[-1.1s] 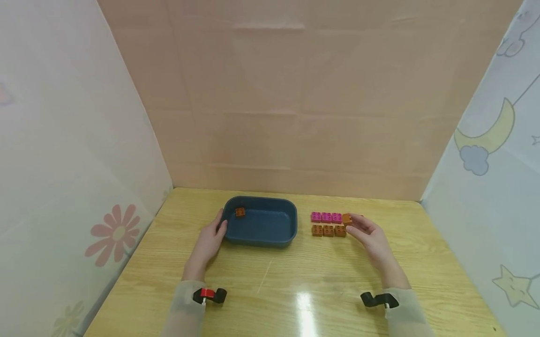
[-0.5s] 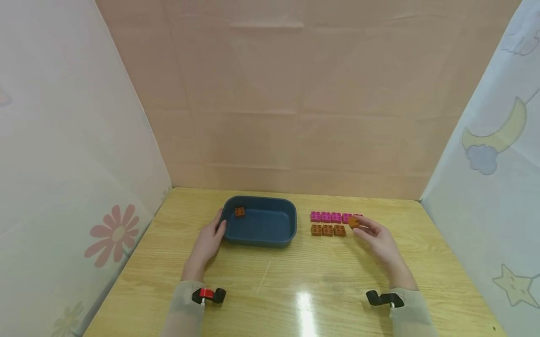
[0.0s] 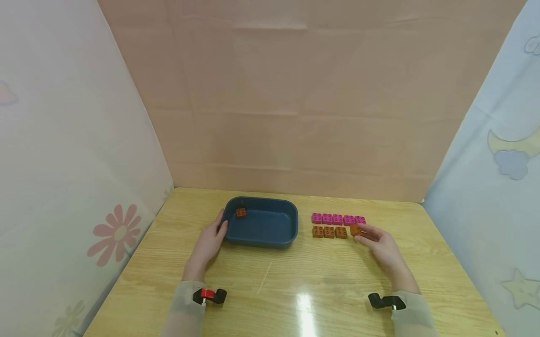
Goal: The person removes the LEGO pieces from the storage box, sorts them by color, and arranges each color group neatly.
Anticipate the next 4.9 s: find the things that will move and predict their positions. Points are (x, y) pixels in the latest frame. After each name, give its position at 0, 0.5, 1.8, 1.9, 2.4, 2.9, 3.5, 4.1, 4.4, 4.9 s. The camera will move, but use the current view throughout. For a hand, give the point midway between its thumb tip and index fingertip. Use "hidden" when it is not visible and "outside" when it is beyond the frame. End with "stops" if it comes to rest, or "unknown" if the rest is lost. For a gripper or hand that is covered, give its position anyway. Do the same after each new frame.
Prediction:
right hand: (362, 231) (363, 231) (361, 234) (361, 234) (362, 233) (362, 233) (362, 233) (368, 231) (368, 227) (338, 218)

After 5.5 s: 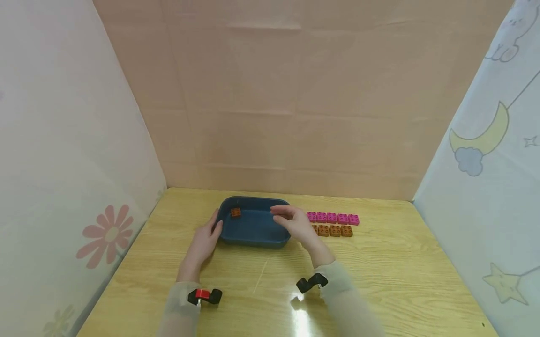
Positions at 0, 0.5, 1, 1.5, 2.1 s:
right hand: (275, 215) (243, 216) (237, 216) (239, 216) (240, 219)

